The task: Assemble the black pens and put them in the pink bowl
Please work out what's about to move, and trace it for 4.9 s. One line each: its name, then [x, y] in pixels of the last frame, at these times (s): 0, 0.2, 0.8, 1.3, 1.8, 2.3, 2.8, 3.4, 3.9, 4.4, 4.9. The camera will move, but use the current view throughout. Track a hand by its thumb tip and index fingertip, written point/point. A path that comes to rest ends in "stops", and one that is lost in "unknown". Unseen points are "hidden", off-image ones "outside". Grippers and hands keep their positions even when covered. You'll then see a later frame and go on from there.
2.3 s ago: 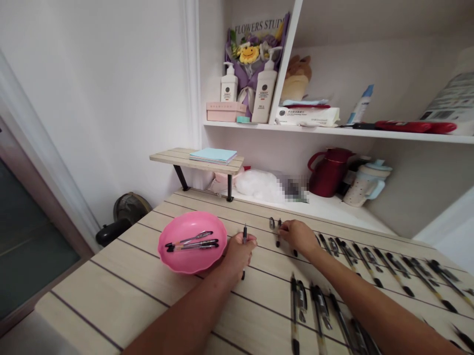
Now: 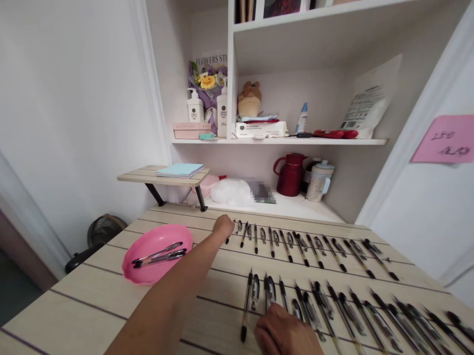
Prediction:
black gel pen: [163, 256] [163, 256] [163, 256] [165, 255] [168, 253] [227, 324] [243, 335] [223, 322] [223, 315] [223, 315] [222, 319]
clear and black pen cap: hidden hidden hidden hidden hidden [238, 315] [252, 321] [255, 274] [247, 275] [242, 275] [240, 288]
left hand: [234, 223]/[230, 222] [235, 228]/[232, 232] [248, 244]/[242, 244] [191, 236]/[192, 237] [165, 261]/[163, 254] [228, 329]/[232, 319] [252, 343]/[257, 331] [231, 328]/[233, 300] [229, 325]/[231, 299] stops
right hand: [262, 328]/[260, 336] [263, 328]/[260, 339] [265, 325]/[260, 336] [265, 326]/[263, 338] outside [251, 317]/[241, 311] [251, 281]/[248, 283] [252, 260]/[251, 257] unknown

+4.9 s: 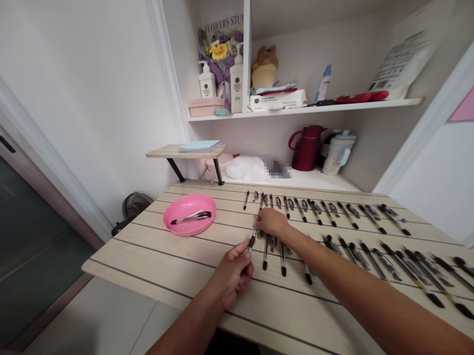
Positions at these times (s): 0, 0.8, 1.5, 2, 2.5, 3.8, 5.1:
black gel pen: [248, 252] [252, 253] [251, 251] [251, 251] [251, 250] [247, 239] [248, 233]
left hand: [255, 253]/[253, 243] [258, 253]/[259, 244] [259, 253]/[258, 246] [258, 253]/[258, 246] [258, 253]/[258, 245] [249, 240]/[249, 233] [214, 213]/[216, 215]
right hand: [257, 227]/[259, 224] [252, 223]/[260, 236] [253, 227]/[260, 236] [255, 229]/[256, 234] [261, 220]/[262, 222] [265, 251]/[262, 256] [282, 251]/[279, 255]

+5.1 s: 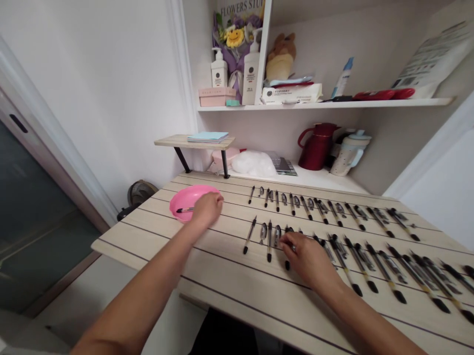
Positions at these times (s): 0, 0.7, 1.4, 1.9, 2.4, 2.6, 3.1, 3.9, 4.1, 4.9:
black gel pen: [189, 210] [200, 207] [263, 239] [265, 246] [276, 232] [282, 227] [282, 227] [279, 232] stops
clear and black pen cap: hidden hidden [275, 223] [287, 214] [300, 216] [303, 219] [306, 228] [307, 222] stops
left hand: [219, 204]/[221, 206] [198, 210]/[198, 210] [265, 242]/[264, 244] [280, 238]/[282, 236] [287, 225]/[283, 220] [286, 232]/[282, 226] [282, 233]/[284, 224] [286, 235]/[289, 230] stops
right hand: [286, 245]/[283, 249] [283, 246]/[280, 250] [269, 220]/[274, 229] [291, 209]/[289, 208] [292, 209]/[291, 218] [288, 214]/[292, 222] [305, 211]/[299, 222] [295, 217]/[295, 223] stops

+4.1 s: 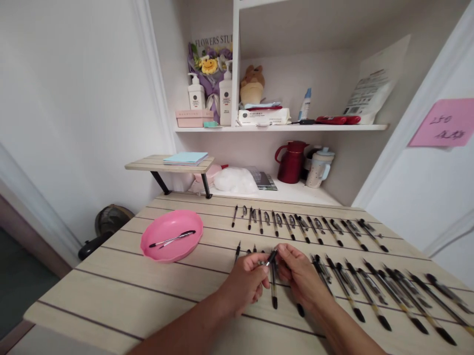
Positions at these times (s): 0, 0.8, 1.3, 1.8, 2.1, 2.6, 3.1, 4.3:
black gel pen: [263, 266] [262, 266] [262, 275] [236, 232] [224, 212] stops
clear and black pen cap: [290, 252] [288, 252] [299, 247] [298, 247] [297, 249] [296, 248] [292, 248] [235, 202]
left hand: [269, 268]/[273, 260] [269, 268]/[272, 259] [271, 269]/[275, 265] [241, 223]/[241, 222] [230, 206]/[227, 206] [228, 213]/[224, 211] [277, 243]/[282, 244] [240, 240]/[238, 241]
right hand: [280, 246]/[278, 254] [277, 247]/[276, 251] [288, 244]/[286, 241] [288, 244]/[287, 241] [287, 245]/[284, 242] [286, 245]/[284, 242] [278, 245]/[279, 233] [234, 201]/[236, 203]

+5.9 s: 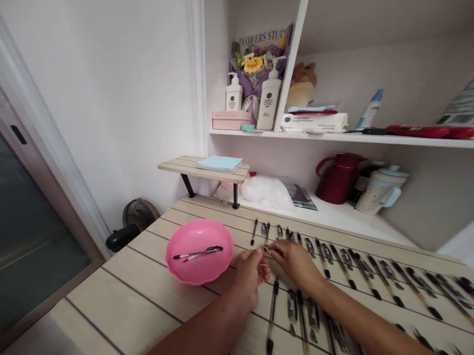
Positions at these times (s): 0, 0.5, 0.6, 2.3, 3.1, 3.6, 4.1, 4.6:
black gel pen: [199, 253] [199, 253] [199, 253] [222, 241] outside outside outside outside
clear and black pen cap: [215, 248] [215, 248] [215, 248] [239, 234] outside outside outside outside
left hand: [265, 250]/[264, 256] [264, 251]/[263, 256] [264, 252]/[263, 256] [222, 258]/[223, 250] outside outside outside outside
right hand: [271, 251]/[269, 256] [266, 237]/[268, 242] [267, 237]/[268, 241] outside outside [393, 349]/[369, 342] [379, 322]/[383, 331] [360, 338]/[354, 354]

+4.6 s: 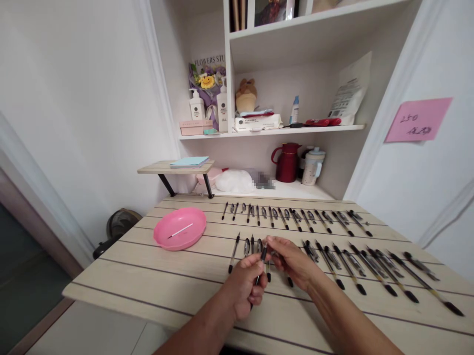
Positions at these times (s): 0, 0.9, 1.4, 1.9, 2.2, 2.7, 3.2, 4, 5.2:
black gel pen: [260, 266] [259, 268] [252, 263] [218, 245] [217, 246] [218, 244] [216, 248] [216, 248] [222, 245]
clear and black pen cap: [278, 256] [279, 258] [275, 248] [285, 249] [283, 254] [284, 255] [280, 256] [272, 248] [259, 236]
left hand: [268, 262]/[267, 262] [265, 263]/[264, 261] [260, 262]/[264, 261] [223, 245]/[225, 246] [222, 245]/[220, 243] [223, 244]/[220, 241] [238, 263]/[237, 257] [239, 255]/[237, 249] [233, 241]/[233, 239]
right hand: [266, 239]/[267, 251] [264, 242]/[263, 247] [263, 235]/[262, 236] [274, 234]/[275, 233] [272, 238]/[272, 238] [272, 239]/[273, 239] [268, 241]/[269, 240] [264, 234]/[264, 233] [257, 230]/[257, 228]

